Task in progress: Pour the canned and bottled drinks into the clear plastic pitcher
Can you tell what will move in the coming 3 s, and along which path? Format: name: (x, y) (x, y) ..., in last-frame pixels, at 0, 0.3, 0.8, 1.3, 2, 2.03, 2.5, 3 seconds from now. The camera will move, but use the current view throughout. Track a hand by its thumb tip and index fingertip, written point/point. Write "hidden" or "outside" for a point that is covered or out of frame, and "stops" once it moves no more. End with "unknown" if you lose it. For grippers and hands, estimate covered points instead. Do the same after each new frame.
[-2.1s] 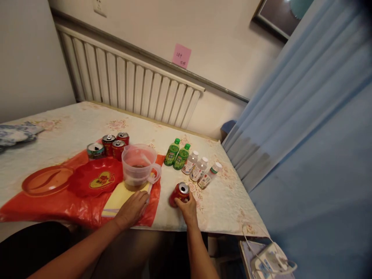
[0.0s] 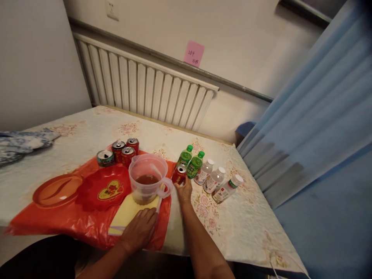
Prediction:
right hand: (176, 183)/(182, 176) (175, 181)/(182, 174) (175, 181)/(182, 174) (176, 181)/(183, 174) (177, 197)/(180, 191) (177, 199)/(180, 192) (176, 205)/(176, 197) (175, 205)/(176, 198)

